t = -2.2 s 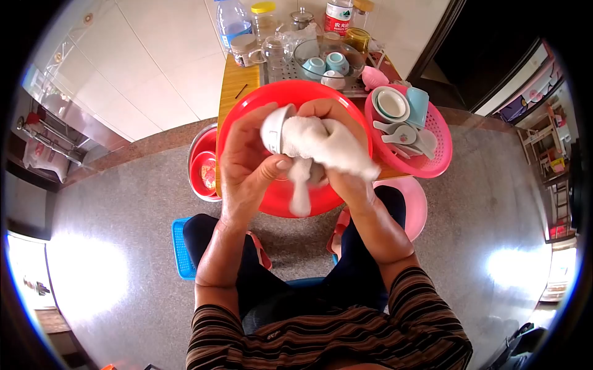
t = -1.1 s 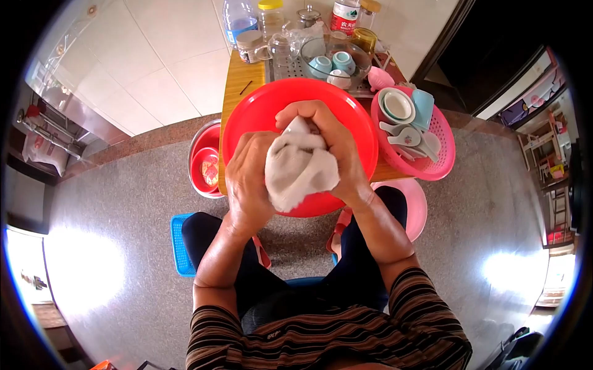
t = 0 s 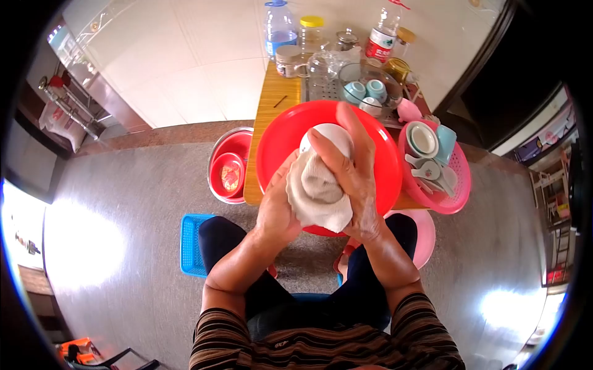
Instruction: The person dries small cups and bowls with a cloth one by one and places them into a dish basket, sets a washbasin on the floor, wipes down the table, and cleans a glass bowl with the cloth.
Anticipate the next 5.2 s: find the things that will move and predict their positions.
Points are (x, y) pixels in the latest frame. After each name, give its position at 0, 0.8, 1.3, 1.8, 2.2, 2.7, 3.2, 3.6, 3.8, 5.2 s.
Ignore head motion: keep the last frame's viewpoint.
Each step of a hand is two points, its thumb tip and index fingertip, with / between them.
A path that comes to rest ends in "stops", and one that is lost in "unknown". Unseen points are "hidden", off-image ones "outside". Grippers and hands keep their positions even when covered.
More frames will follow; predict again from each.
white drying cloth: (318, 190) (351, 191) (334, 180) (375, 181) (368, 177) (364, 188) (336, 189) (323, 196) (332, 200) (525, 241)
small white teacup: (326, 143) hidden hidden hidden hidden hidden (299, 169) (309, 152) hidden (441, 167)
left hand: (297, 162)/(314, 149) (333, 195)/(341, 189) (308, 174)/(320, 152) (333, 184)/(332, 167) (328, 190)/(338, 176) (330, 186)/(341, 173) (315, 161)/(323, 138) (318, 192)/(302, 122) unknown
right hand: (302, 185)/(314, 133) (326, 185)/(342, 126) (322, 176)/(350, 135) (339, 175)/(352, 123) (350, 180)/(356, 127) (341, 174)/(355, 138) (323, 188)/(339, 163) (331, 204)/(322, 167) (333, 210)/(321, 170) (544, 247)/(543, 232)

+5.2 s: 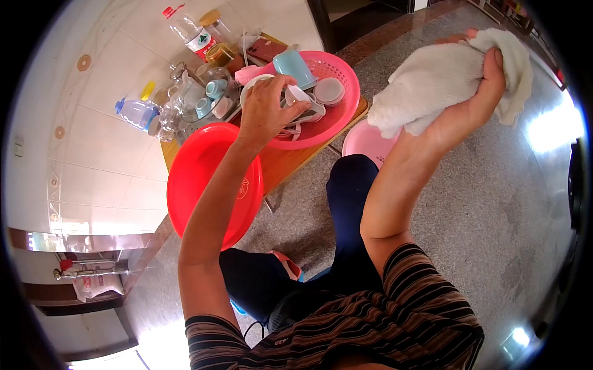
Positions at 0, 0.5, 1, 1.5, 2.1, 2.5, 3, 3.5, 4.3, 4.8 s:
white drying cloth: (443, 81) (376, 53) (296, 58) (265, 63) (175, 228) (165, 227) (153, 226) (151, 207) (164, 223) (161, 220)
small white teacup: (222, 107) (222, 107) (222, 107) (180, 98) hidden hidden hidden (159, 221) (165, 217) (169, 222)
left hand: (307, 107)/(291, 84) (239, 100)/(232, 88) (225, 100)/(210, 110) (172, 99)/(177, 93) (156, 249)/(151, 202) (164, 241)/(146, 213) (168, 225)/(137, 221) (163, 236)/(149, 223) (161, 236)/(167, 222) (173, 228)/(160, 219)
right hand: (491, 58)/(469, 35) (399, 12)/(404, 2) (280, 46)/(292, 15) (264, 43)/(268, 18) (182, 225)/(159, 216) (170, 223)/(153, 213) (155, 235)/(153, 220) (152, 221)/(149, 205) (145, 216)/(147, 201) (149, 222)/(149, 202)

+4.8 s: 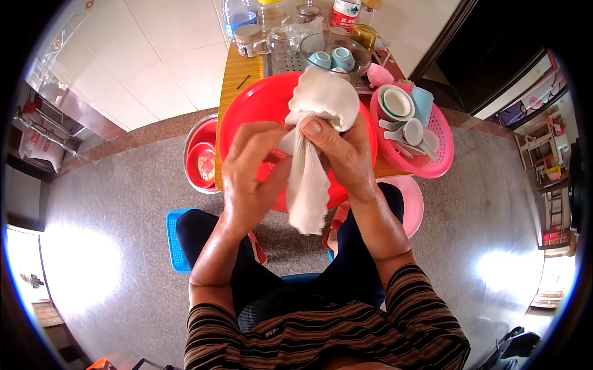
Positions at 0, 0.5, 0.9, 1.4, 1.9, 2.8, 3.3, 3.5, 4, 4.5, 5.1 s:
white drying cloth: (315, 139) (272, 145) (255, 172) (295, 142) (280, 144) (289, 133) (301, 148) (299, 171) (296, 154) (276, 168) (314, 145)
small white teacup: (287, 142) (280, 137) (274, 131) (272, 139) (272, 136) (276, 134) (284, 132) (274, 130) (279, 137) (277, 119) (311, 105)
left hand: (284, 154)/(284, 131) (240, 135)/(250, 97) (277, 155)/(261, 101) (238, 127)/(278, 110) (258, 154)/(266, 116) (260, 157)/(274, 115) (279, 159)/(281, 118) (264, 165)/(267, 112) (260, 149)/(279, 113) (234, 144)/(239, 106) (274, 170)/(273, 138)
right hand: (303, 127)/(301, 101) (273, 164)/(272, 138) (289, 173)/(280, 150) (298, 144)/(295, 120) (282, 149)/(283, 134) (293, 148)/(292, 127) (288, 153)/(291, 133) (284, 171)/(282, 149) (301, 142)/(302, 121) (279, 176)/(275, 136) (309, 148)/(311, 114)

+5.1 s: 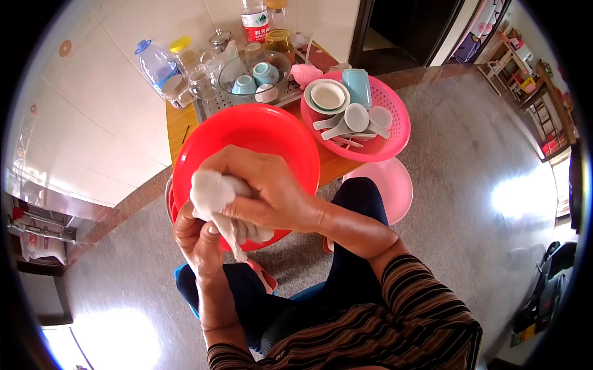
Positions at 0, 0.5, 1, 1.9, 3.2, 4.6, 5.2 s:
white drying cloth: (221, 202) (289, 137) (461, 126) (477, 111) (235, 194) (199, 214) (189, 228)
small white teacup: (195, 172) (204, 153) hidden hidden (380, 116) stops
small white teacup: (266, 93) (266, 93) (266, 93) (266, 93) hidden (191, 192) hidden
left hand: (208, 228)/(201, 197) (189, 173)/(196, 152) (390, 118)/(384, 112) (270, 80)/(254, 78) (212, 208)/(220, 161) (214, 205)/(166, 179) (218, 215)/(194, 199)
right hand: (216, 207)/(207, 175) (280, 145)/(277, 103) (466, 115)/(480, 93) (499, 107)/(500, 91) (241, 184)/(222, 167) (208, 230)/(195, 205) (208, 229)/(173, 221)

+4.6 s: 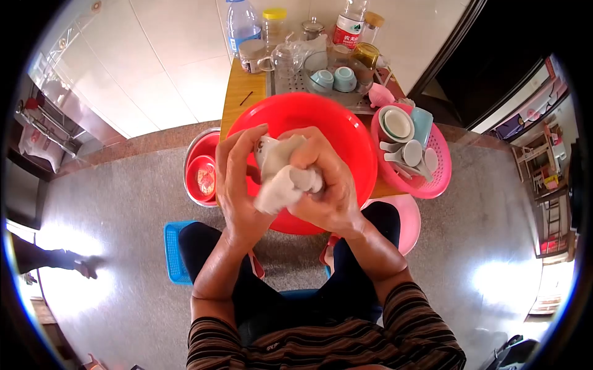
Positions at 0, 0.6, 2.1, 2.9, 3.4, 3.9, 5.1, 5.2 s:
white drying cloth: (285, 178) (276, 187) (318, 162) (306, 164) (320, 165) (290, 165) (333, 158) (336, 156)
small white teacup: (266, 153) hidden (299, 169) (291, 168) (303, 169) hidden (281, 167) (283, 162)
left hand: (292, 175)/(261, 128) (295, 186)/(281, 161) (298, 186)/(310, 172) (277, 169)/(298, 156) (293, 179)/(310, 168) (275, 177)/(291, 162) (273, 187)/(285, 155) (269, 173)/(281, 143)
right hand: (285, 197)/(288, 167) (289, 196)/(270, 172) (319, 145)/(301, 136) (310, 158)/(296, 139) (318, 149)/(303, 136) (295, 169)/(289, 152) (323, 164)/(317, 132) (325, 161)/(321, 130)

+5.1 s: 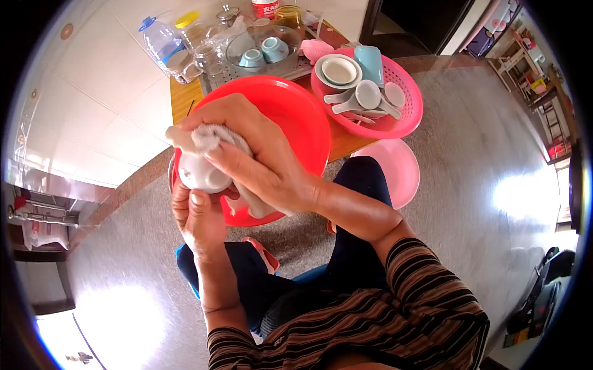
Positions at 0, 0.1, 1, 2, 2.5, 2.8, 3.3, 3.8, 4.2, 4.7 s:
white drying cloth: (221, 148) (225, 144) (220, 163) (224, 182) (228, 181) (300, 239) (437, 219) (501, 134) (504, 108) (474, 86)
small white teacup: (202, 171) (204, 165) (194, 169) (195, 165) (198, 166) (259, 143) (400, 86) (408, 88) (414, 90) (414, 90)
left hand: (191, 196)/(199, 159) (185, 184)/(194, 149) (157, 174)/(187, 139) (180, 192)/(184, 141) (180, 191)/(183, 143) (239, 143)/(243, 118) (403, 80)/(402, 73) (391, 85)/(391, 81) (272, 39)/(266, 33) (282, 52)/(274, 35)
right hand: (211, 159)/(192, 131) (213, 154)/(199, 126) (207, 141)/(209, 118) (208, 196)/(203, 178) (221, 189)/(214, 172) (300, 266)/(279, 255) (442, 249)/(435, 228) (505, 132)/(494, 107) (513, 97)/(508, 74) (497, 71)/(490, 53)

